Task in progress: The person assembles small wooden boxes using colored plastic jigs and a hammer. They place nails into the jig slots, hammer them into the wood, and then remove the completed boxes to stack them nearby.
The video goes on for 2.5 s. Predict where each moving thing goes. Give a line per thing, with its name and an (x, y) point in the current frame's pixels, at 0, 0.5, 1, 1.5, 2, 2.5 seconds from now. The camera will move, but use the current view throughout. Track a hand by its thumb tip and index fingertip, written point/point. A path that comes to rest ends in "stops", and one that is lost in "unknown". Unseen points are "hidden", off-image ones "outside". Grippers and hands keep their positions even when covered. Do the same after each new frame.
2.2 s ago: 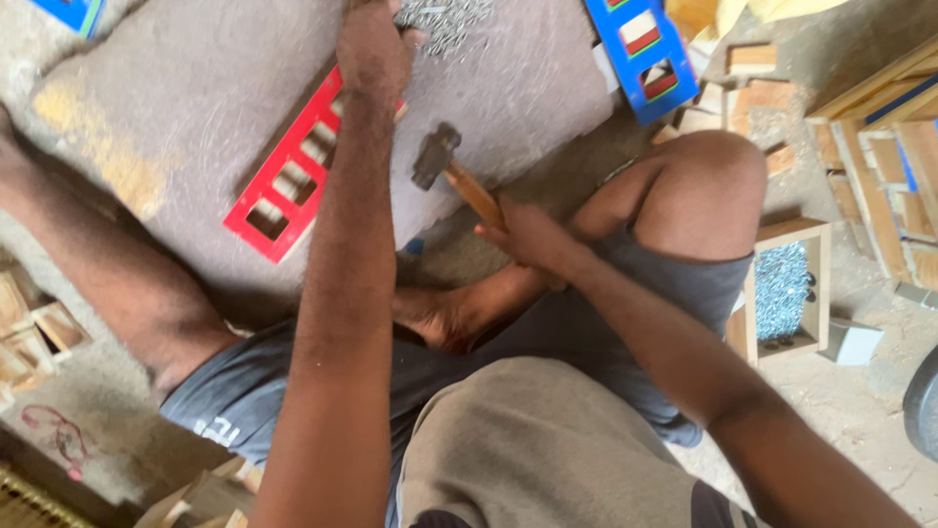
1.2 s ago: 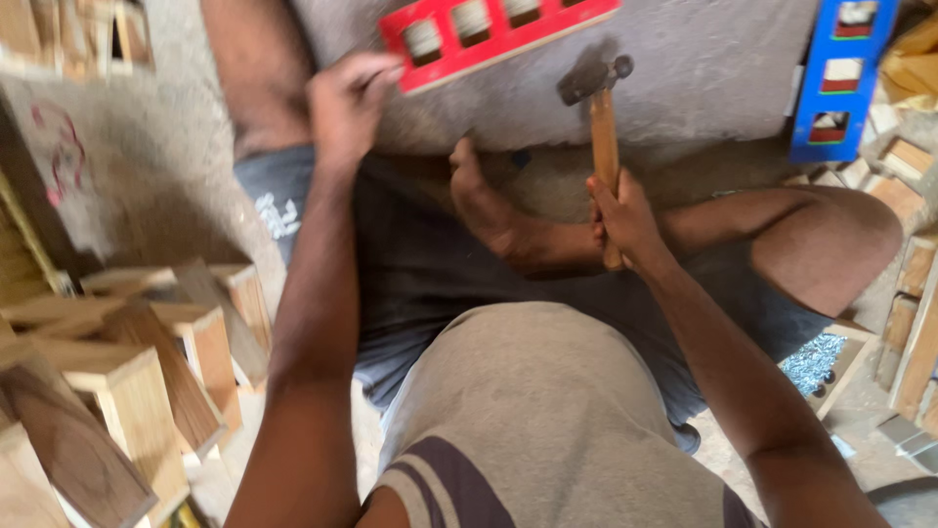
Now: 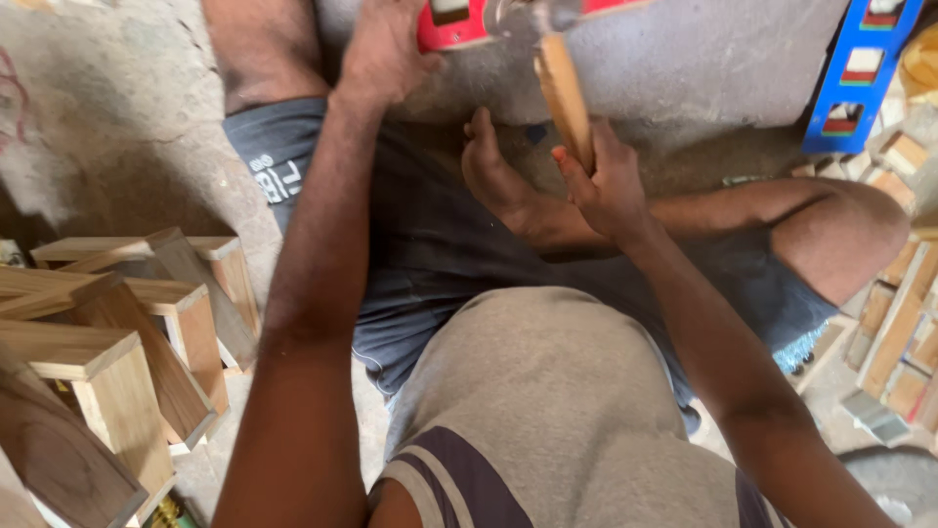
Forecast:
wooden-handled hammer: (563, 91) (527, 55) (612, 104) (621, 182) (621, 182) (601, 130)
wooden box with red four-window panel: (506, 15) (485, 25) (543, 4) outside outside outside
left hand: (442, 62)/(431, 5) (431, 45)/(422, 13) (460, 61)/outside outside outside outside
right hand: (559, 152)/(573, 125) (537, 118)/(545, 98) (594, 158)/(611, 162) (581, 93)/(585, 90) (564, 8)/(586, 30) (558, 158)/(562, 164)

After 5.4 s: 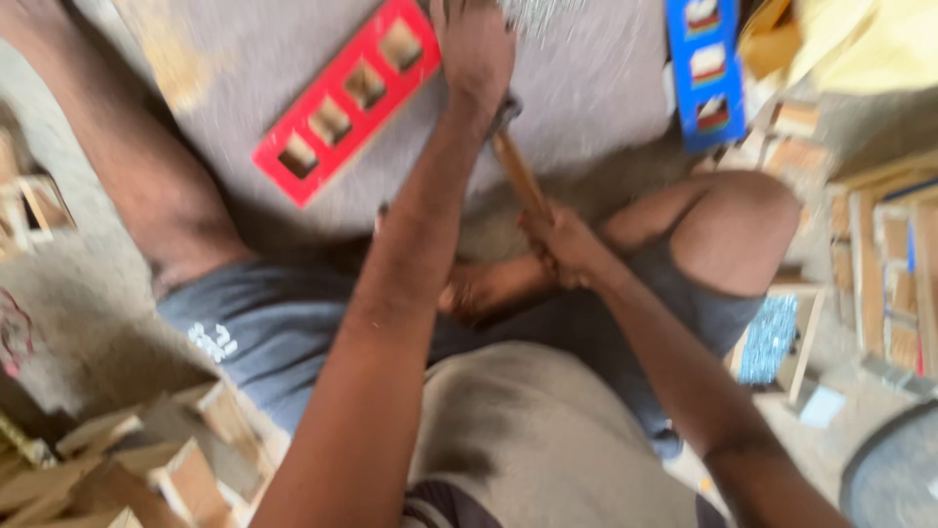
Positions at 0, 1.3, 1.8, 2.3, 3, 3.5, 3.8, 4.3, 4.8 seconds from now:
wooden-handled hammer: (522, 176) (477, 188) (390, 182) (579, 261) (464, 233) stops
wooden box with red four-window panel: (349, 100) (292, 198) (290, 205) (313, 179) (269, 204) hidden hidden hidden hidden
right hand: (519, 220)/(525, 224) (494, 230)/(509, 224) (427, 222)/(432, 198) (460, 247)/(457, 232) (476, 226)/(478, 160) unknown

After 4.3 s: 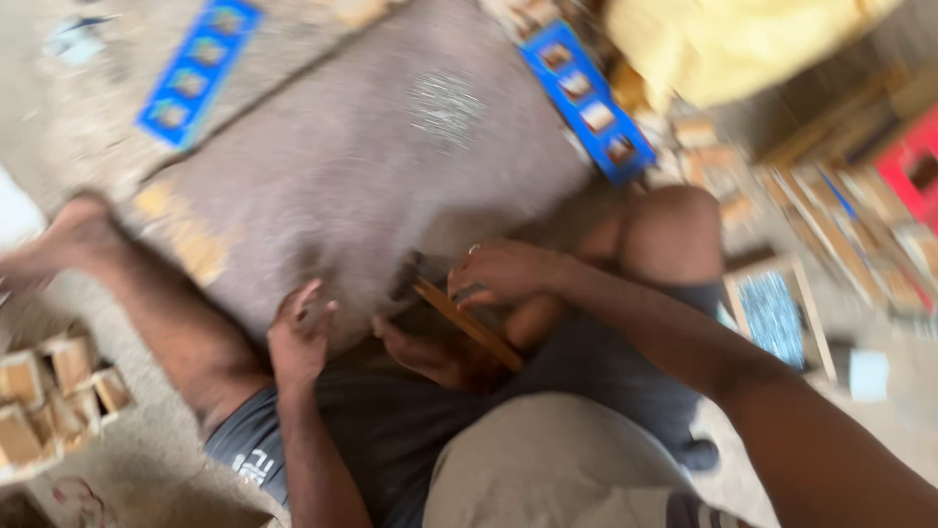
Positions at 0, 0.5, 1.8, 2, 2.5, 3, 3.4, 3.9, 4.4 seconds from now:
blue four-window panel: (586, 103) (586, 103) (606, 109) (603, 108) (351, 244) (354, 243) (346, 250) (335, 250) (328, 251)
shallow rectangular wooden box: hidden hidden (352, 252) (351, 250) (351, 250) (358, 247) (350, 255) (340, 254) (332, 257)
left hand: (332, 305)/(315, 282) (327, 288)/(311, 271) (297, 284)/(270, 274) (261, 293)/(237, 288) (330, 310)/(292, 261) (320, 312)/(282, 283) (304, 310)/(273, 289) (300, 313)/(268, 290) (438, 151)/(420, 153)

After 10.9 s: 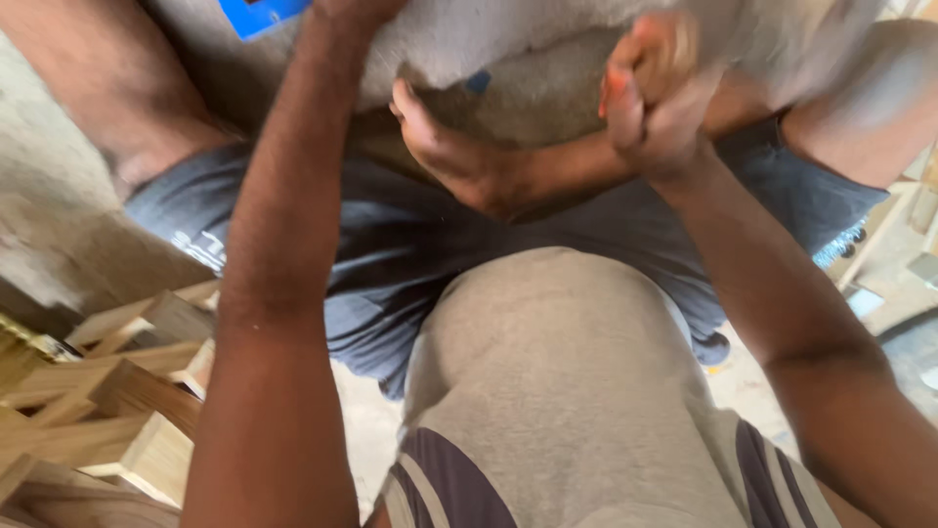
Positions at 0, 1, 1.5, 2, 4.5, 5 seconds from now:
wooden-handled hammer: (689, 51) outside (603, 11) (598, 12) (488, 28) (568, 68)
right hand: (608, 52)/(618, 44) (621, 56)/(643, 31) (588, 69)/(602, 77) (580, 74)/(590, 78) (469, 53)/(478, 38) (569, 108)/(584, 96)

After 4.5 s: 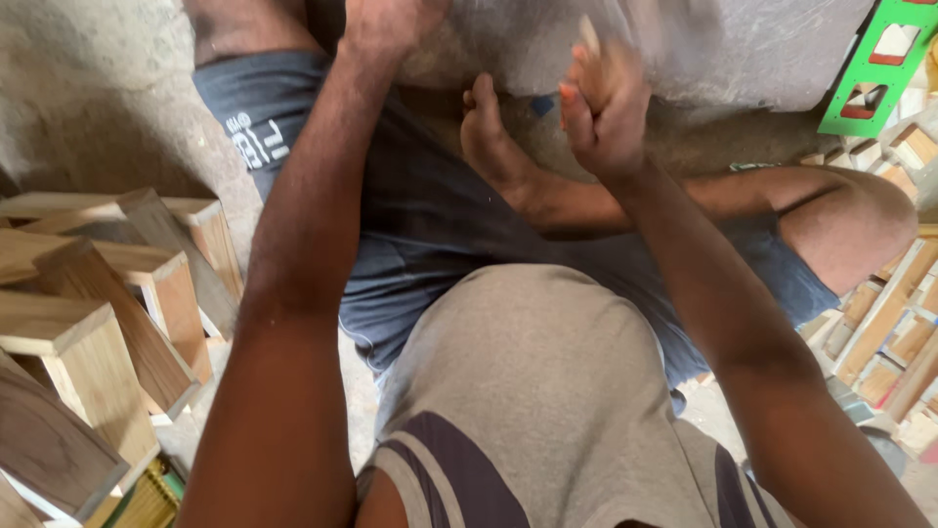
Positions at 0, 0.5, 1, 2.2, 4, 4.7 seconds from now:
wooden-handled hammer: (601, 51) (621, 121) (592, 188) (625, 53) (645, 32) (635, 90)
right hand: (555, 73)/(565, 65) (602, 159)/(613, 155) outside (601, 68)/(601, 64) (605, 103)/(624, 90) (612, 138)/(614, 145)

